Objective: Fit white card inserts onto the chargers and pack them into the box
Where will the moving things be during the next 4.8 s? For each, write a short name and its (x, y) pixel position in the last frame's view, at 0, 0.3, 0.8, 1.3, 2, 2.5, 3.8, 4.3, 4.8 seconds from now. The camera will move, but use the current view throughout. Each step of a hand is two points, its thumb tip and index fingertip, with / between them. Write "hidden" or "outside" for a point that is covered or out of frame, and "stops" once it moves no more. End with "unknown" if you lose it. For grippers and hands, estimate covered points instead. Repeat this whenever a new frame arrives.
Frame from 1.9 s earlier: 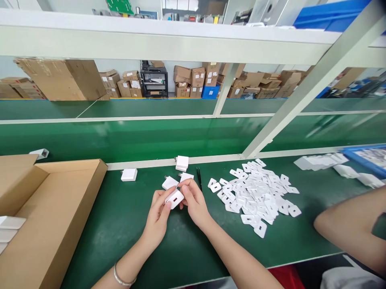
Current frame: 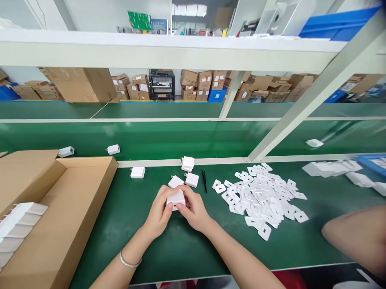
white charger: (176, 200) (178, 199) (93, 195) (31, 205) (45, 199) stops
white charger: (113, 149) (113, 149) (113, 149) (113, 149) (174, 146) hidden (178, 192) (180, 196) (176, 198)
white charger: (66, 152) (66, 152) (66, 152) (66, 152) (66, 152) (149, 144) (165, 172) stops
white slotted card insert: hidden hidden hidden hidden (211, 187) (212, 187) (187, 192) (180, 196) (176, 200)
left hand: (172, 203)/(179, 191) (163, 187)/(176, 181) (106, 189)/(102, 182) (43, 191)/(30, 194) (170, 152)/(169, 144) (143, 150)/(141, 142) (177, 198)/(180, 186) (178, 201)/(184, 191) (169, 199)/(179, 190)
right hand: (176, 204)/(174, 193) (179, 210)/(177, 187) (209, 175)/(212, 167) (209, 184)/(213, 177) (219, 189)/(209, 181) (214, 190)/(213, 184) (187, 186)/(191, 187) (179, 193)/(184, 191) (177, 194)/(174, 193)

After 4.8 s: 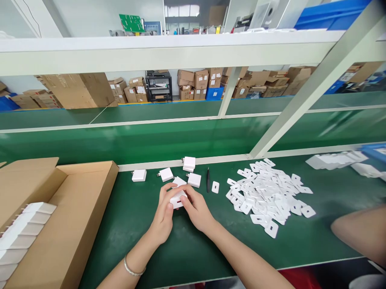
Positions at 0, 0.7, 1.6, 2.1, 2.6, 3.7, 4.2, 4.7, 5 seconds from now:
white charger: (178, 200) (178, 199) (179, 210) stops
white charger: (179, 181) (179, 181) (182, 185) (179, 193) (174, 194) (178, 199) (177, 201) stops
white slotted card insert: (215, 187) (215, 187) (215, 186) (217, 187) (193, 177) (178, 204) (178, 207) hidden hidden
left hand: (171, 202)/(181, 191) (174, 198)/(182, 192) (182, 188)/(182, 179) (172, 184)/(183, 185) (164, 186)/(180, 191) (173, 201)/(180, 189) (175, 202)/(184, 193) (180, 208)/(179, 197) (166, 187)/(164, 179)
right hand: (180, 196)/(176, 195) (181, 193)/(178, 193) (218, 190)/(218, 185) (221, 192)/(219, 185) (202, 184)/(194, 176) (181, 198)/(176, 186) (180, 200)/(176, 193) (206, 177)/(208, 170) (220, 184)/(220, 176)

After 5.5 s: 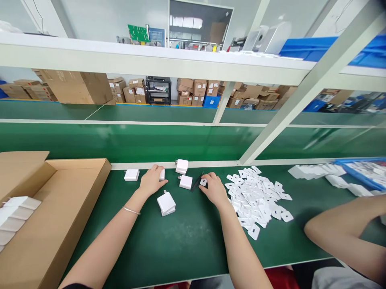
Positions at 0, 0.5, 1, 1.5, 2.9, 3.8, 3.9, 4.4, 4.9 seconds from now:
white charger: (161, 174) (157, 180) (156, 194) (164, 195) (162, 196) (163, 195) (162, 196) (160, 201) (160, 201)
white charger: (186, 182) (186, 182) (186, 182) (186, 182) (186, 182) (186, 182) (186, 182) (185, 178) (153, 191)
white slotted card insert: (204, 183) (210, 180) (209, 176) (172, 194) (167, 210) (169, 206) hidden hidden hidden
left hand: (165, 179)/(164, 170) (153, 176)/(159, 175) (148, 190)/(163, 188) (165, 200)/(172, 188) (166, 210)/(163, 185) (166, 206)/(163, 193) (166, 206)/(161, 193) (164, 204)/(159, 184) (156, 198)/(155, 187)
right hand: (202, 185)/(202, 179) (208, 181)/(212, 176) (210, 177)/(209, 171) (172, 190)/(174, 189) (171, 211)/(170, 187) (170, 206)/(169, 185) (177, 193)/(176, 178) (183, 184)/(187, 174) (194, 177)/(196, 175)

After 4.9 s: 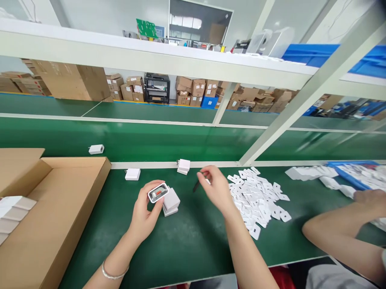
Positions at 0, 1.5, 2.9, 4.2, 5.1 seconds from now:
white charger: (171, 212) (171, 212) hidden (179, 216) (142, 202)
white charger: (172, 200) (172, 200) hidden (191, 224) (151, 201)
white charger: (171, 208) hidden hidden (185, 218) (151, 200)
white charger: (158, 193) (158, 201) (165, 198) (202, 225) (160, 200)
white slotted card insert: (206, 179) (160, 199) (167, 207) hidden hidden
left hand: (161, 199)/(160, 188) (155, 203)/(166, 192) (161, 204)/(171, 195) (179, 230)/(179, 220) (141, 213)/(144, 194)
right hand: (198, 178)/(200, 176) (166, 197)/(161, 194) (164, 208)/(165, 191) (197, 232)/(195, 212) (160, 205)/(153, 189)

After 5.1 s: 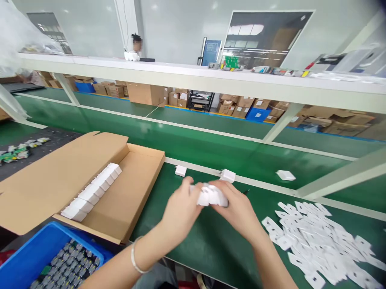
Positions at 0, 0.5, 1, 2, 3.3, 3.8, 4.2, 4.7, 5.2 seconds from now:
white charger: (197, 194) (124, 161) hidden hidden hidden hidden hidden hidden hidden
white charger: (212, 195) (130, 158) (124, 160) hidden hidden hidden hidden hidden hidden
white charger: (204, 195) (127, 160) hidden hidden hidden hidden hidden hidden hidden
white charger: (221, 197) (133, 157) (126, 152) (142, 158) stops
white charger: (228, 175) (228, 175) (228, 175) (228, 175) (227, 180) (217, 186) (217, 192) (221, 194) (222, 196)
white charger: (226, 180) (226, 180) (226, 180) (226, 180) (228, 185) (222, 187) stops
white slotted card insert: hidden hidden hidden hidden (258, 224) (256, 198) (234, 190) (224, 194) (224, 196)
shallow open cardboard box: (115, 193) (115, 193) (115, 193) (122, 199) (144, 186) stops
left hand: (197, 202)/(201, 189) (128, 163)/(126, 156) (127, 162)/(113, 152) (145, 158)/(139, 150) (227, 185)/(234, 175) (221, 192)/(224, 181) (221, 195)/(225, 188) (222, 192)/(229, 191) (223, 194)/(229, 190)
right hand: (213, 201)/(208, 187) (135, 160)/(132, 155) (132, 160)/(130, 157) (150, 200)/(155, 205) (259, 233)/(254, 221) (257, 204)/(256, 192) (235, 194)/(232, 183) (234, 196)/(228, 182) (232, 193)/(223, 188)

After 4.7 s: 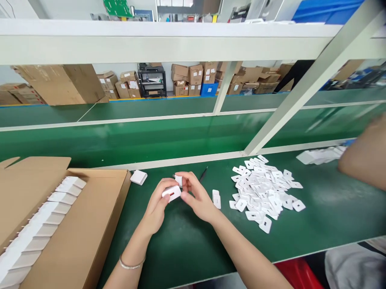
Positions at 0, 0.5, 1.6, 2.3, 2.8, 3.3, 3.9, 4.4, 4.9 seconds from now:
white charger: (171, 193) (175, 193) (177, 193) (178, 190) (179, 193) (178, 193) (179, 188) (122, 162) (87, 178)
white slotted card insert: (171, 193) (175, 194) (177, 194) (179, 193) (179, 195) (177, 201) (178, 197) hidden hidden
left hand: (169, 192)/(178, 186) (172, 192)/(180, 183) (169, 190)/(180, 184) (174, 189)/(179, 182) (174, 194)/(183, 186) (170, 203)/(178, 184) (169, 183)/(178, 178) (125, 160)/(121, 153) (94, 177)/(68, 164)
right hand: (180, 193)/(175, 176) (180, 188)/(174, 183) (183, 186)/(173, 184) (183, 183)/(177, 180) (182, 186)/(175, 184) (176, 204)/(176, 180) (186, 195)/(179, 176) (194, 181)/(188, 170) (184, 182)/(183, 173)

